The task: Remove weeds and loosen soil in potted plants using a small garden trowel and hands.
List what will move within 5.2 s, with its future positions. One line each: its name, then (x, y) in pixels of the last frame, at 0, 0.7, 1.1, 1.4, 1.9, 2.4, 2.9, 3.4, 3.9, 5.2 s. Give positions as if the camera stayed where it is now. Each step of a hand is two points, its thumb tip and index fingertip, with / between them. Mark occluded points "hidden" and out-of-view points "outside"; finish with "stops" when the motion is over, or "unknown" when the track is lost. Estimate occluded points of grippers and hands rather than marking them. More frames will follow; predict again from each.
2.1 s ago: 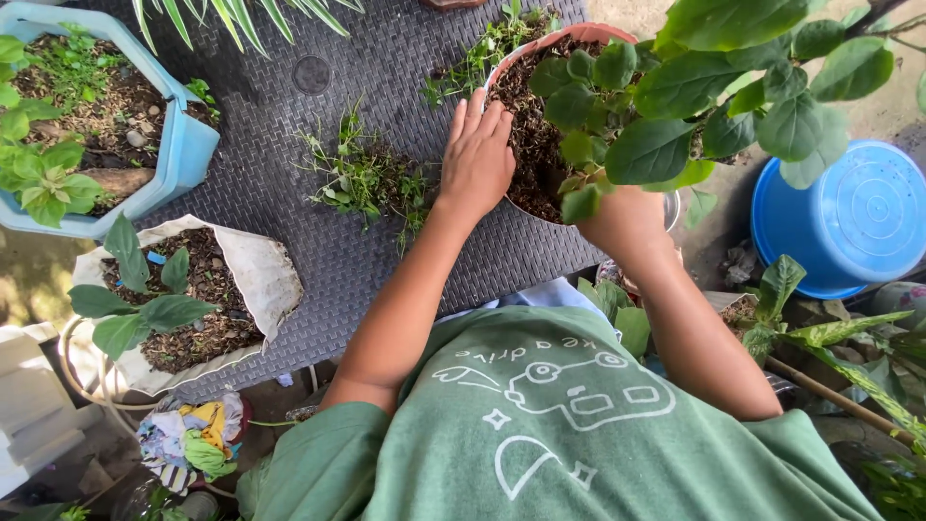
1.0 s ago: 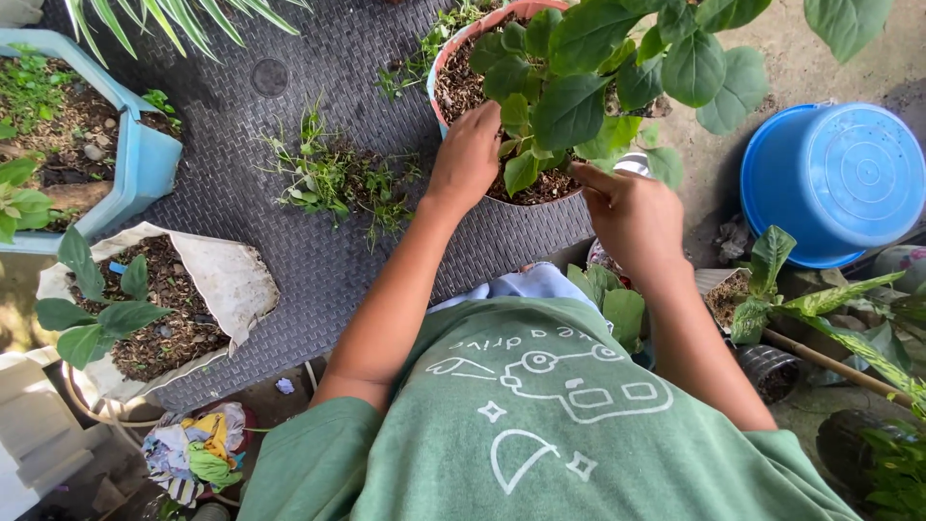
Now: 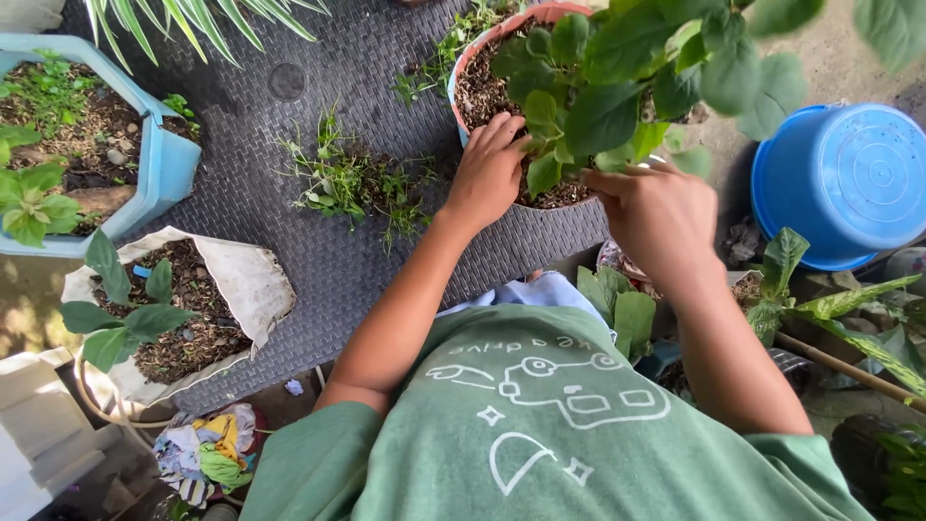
small garden trowel with wooden handle: (573, 174) (557, 195) (576, 183) (614, 171) hidden hidden hidden hidden hidden hidden
left hand: (516, 163)/(532, 140) (545, 193)/(565, 172) (543, 182)/(552, 162) (531, 170)/(542, 155) (543, 182)/(563, 157) (555, 178)/(556, 150) (528, 150)/(522, 137) (532, 159)/(533, 144) (540, 184)/(532, 144) (581, 159)/(584, 146)
right hand: (594, 190)/(577, 177) (573, 211)/(561, 197) (600, 199)/(593, 185) (638, 181)/(630, 176) (617, 191)/(611, 189) (629, 187)/(615, 179) (618, 172)/(618, 158) (638, 167)/(643, 164) (606, 199)/(623, 199) (686, 149)/(663, 158)

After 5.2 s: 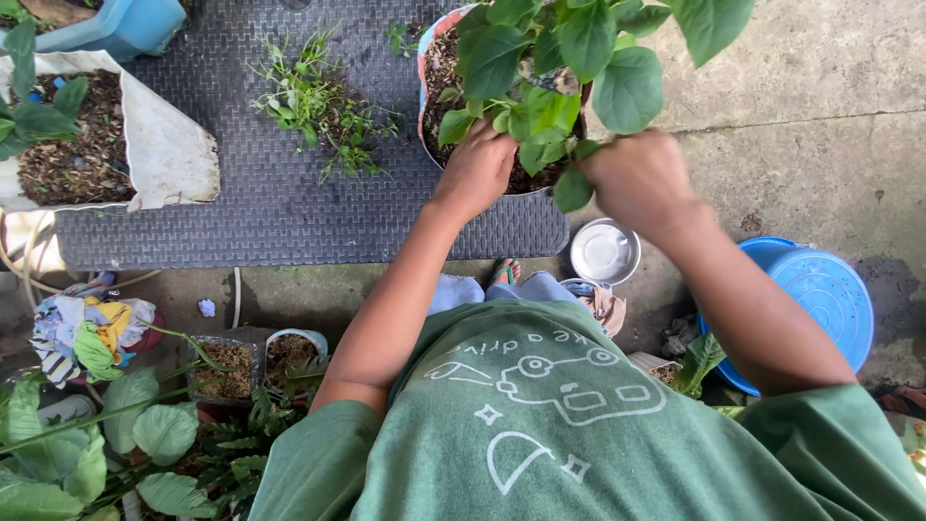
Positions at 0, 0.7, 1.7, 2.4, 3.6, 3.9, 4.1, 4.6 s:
small garden trowel with wooden handle: hidden hidden (612, 120) hidden hidden hidden outside (545, 12)
left hand: (512, 151)/(519, 140) (541, 165)/(540, 141) (557, 174)/(552, 163) (539, 150)/(533, 140) (568, 90)/(550, 90) (549, 107)/(529, 113) (547, 107)/(523, 119) (559, 70)/(536, 85)
right hand: (602, 174)/(582, 177) (600, 164)/(596, 155) (602, 132)/(595, 131) (633, 77)/(621, 56) (600, 24)/(593, 28) outside outside outside

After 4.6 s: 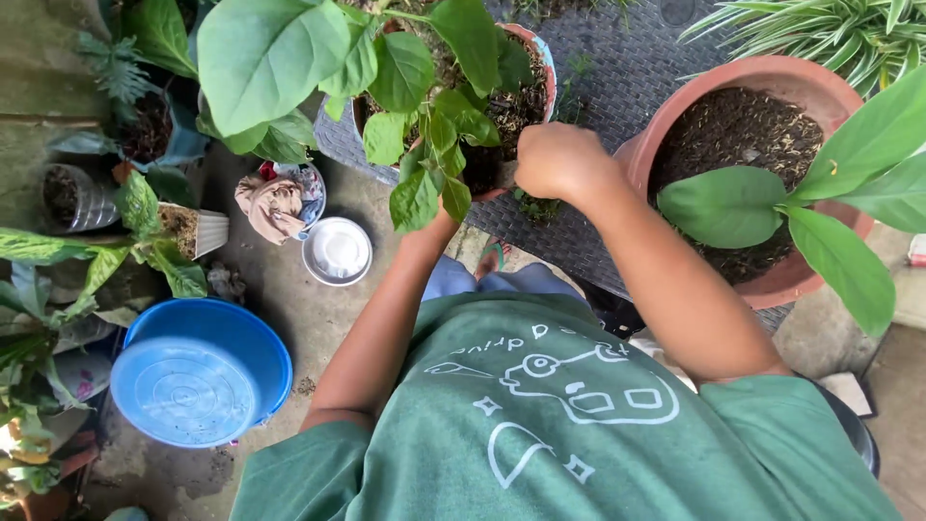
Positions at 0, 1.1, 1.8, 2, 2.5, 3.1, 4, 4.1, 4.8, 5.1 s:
small garden trowel with wooden handle: (506, 174) (535, 149) (496, 159) (522, 163) (477, 188) (496, 170) (523, 145) (521, 143) (539, 131) (536, 140)
left hand: (459, 177)/(454, 145) (466, 163)/(459, 131) (451, 158)/(440, 131) (440, 142)/(431, 121) (423, 163)/(411, 130) (448, 175)/(423, 127) (459, 159)/(456, 130) (468, 160)/(456, 131) (468, 151)/(463, 126) (461, 140)/(455, 130)
right hand: (532, 174)/(538, 169) (549, 170)/(543, 145) (532, 180)/(512, 163) (544, 184)/(526, 167) (497, 199)/(487, 189) (472, 179)/(467, 173) (546, 177)/(533, 151) (549, 173)/(535, 147) (560, 169)/(549, 144) (557, 172)/(551, 144)

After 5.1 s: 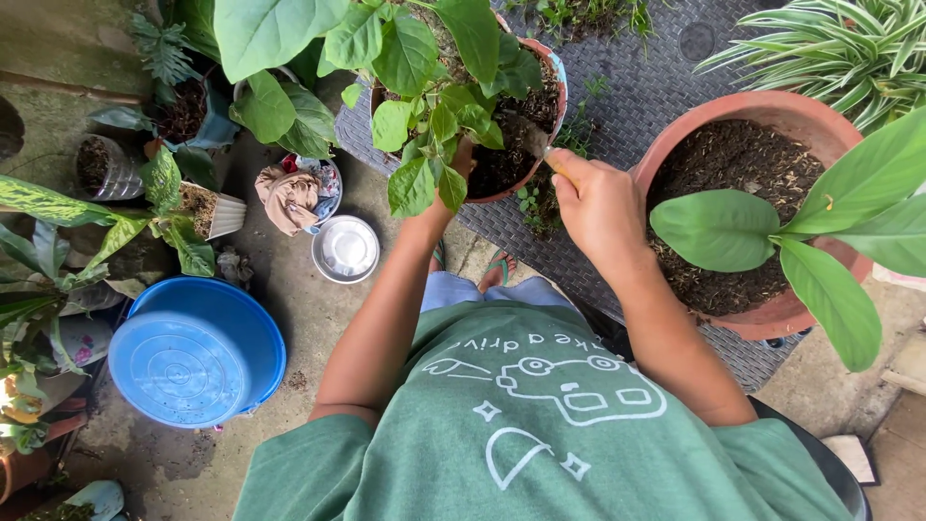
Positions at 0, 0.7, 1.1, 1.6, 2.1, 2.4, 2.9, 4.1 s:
small garden trowel with wooden handle: (540, 145) (545, 167) (568, 136) (560, 130) (553, 125) (548, 123) (563, 122) (529, 132)
left hand: (470, 140)/(466, 132) (488, 146)/(489, 134) (502, 101)/(497, 96) (520, 112)/(519, 106) (535, 96)/(529, 103) (534, 93)/(524, 100) (501, 115)/(497, 93) (527, 127)/(518, 93)
right hand: (557, 178)/(553, 150) (552, 191)/(553, 163) (575, 167)/(576, 141) (563, 125)/(569, 122) (549, 123)/(550, 117) (542, 133)/(543, 116) (578, 142)/(575, 126) (530, 148)/(533, 129)

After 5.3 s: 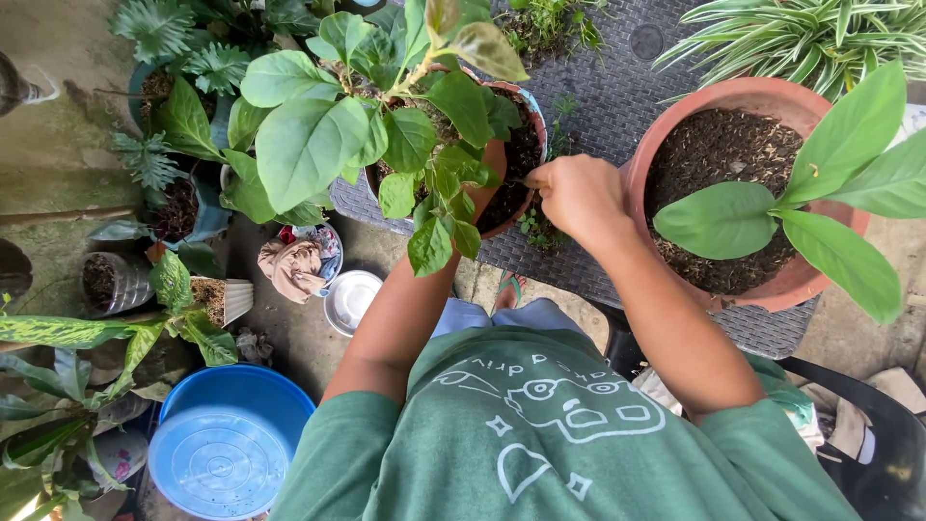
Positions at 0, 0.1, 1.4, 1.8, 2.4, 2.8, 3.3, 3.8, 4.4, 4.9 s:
small garden trowel with wooden handle: (524, 182) (523, 179) (546, 159) (544, 155) (562, 160) (534, 153) (531, 172) (523, 196) (522, 182) (499, 197)
left hand: (495, 173)/(482, 137) (501, 166)/(488, 129) (477, 185)/(482, 162) (499, 166)/(496, 153) (545, 179)/(539, 158) (498, 159)/(491, 137) (488, 200)/(485, 162) (478, 180)/(480, 173) (480, 174)/(485, 145) (438, 188)/(421, 163)
right hand: (550, 190)/(528, 181) (551, 184)/(528, 177) (556, 189)/(555, 168) (554, 180)/(559, 155) (579, 188)/(576, 167) (544, 177)/(537, 159) (540, 190)/(532, 172) (547, 201)/(531, 186) (539, 198)/(526, 184) (519, 209)/(511, 197)

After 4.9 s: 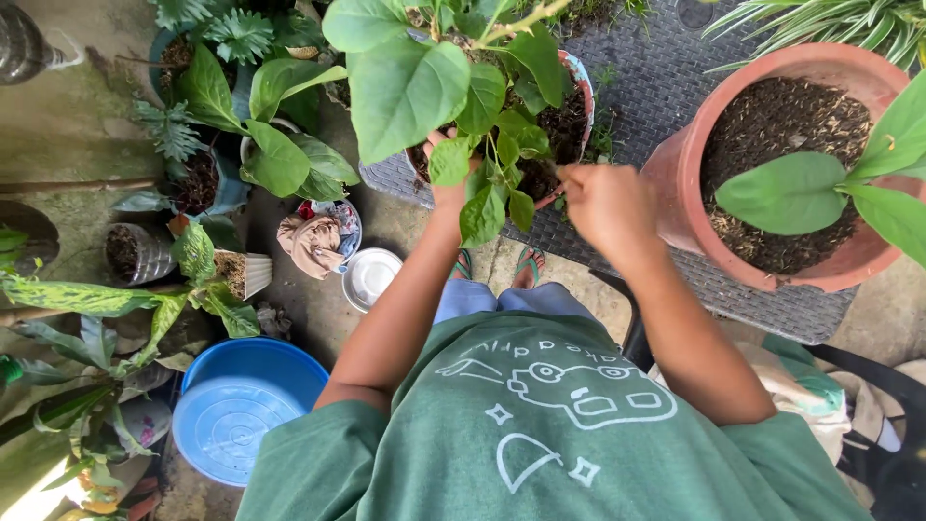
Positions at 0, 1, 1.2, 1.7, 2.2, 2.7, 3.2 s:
small garden trowel with wooden handle: (553, 168) (596, 173) (596, 172) (594, 186) stops
left hand: (476, 162)/(459, 135) (567, 138)/(566, 104) (555, 154)/(547, 120) (508, 183)/(495, 157) (512, 159)/(494, 134) (507, 149)/(505, 131) (505, 165)/(505, 141)
right hand: (574, 181)/(564, 169) (592, 198)/(594, 189) (593, 191)/(602, 177) (529, 135)/(533, 117) (506, 137)/(526, 113) (545, 119)/(536, 109) (524, 132)/(532, 109)

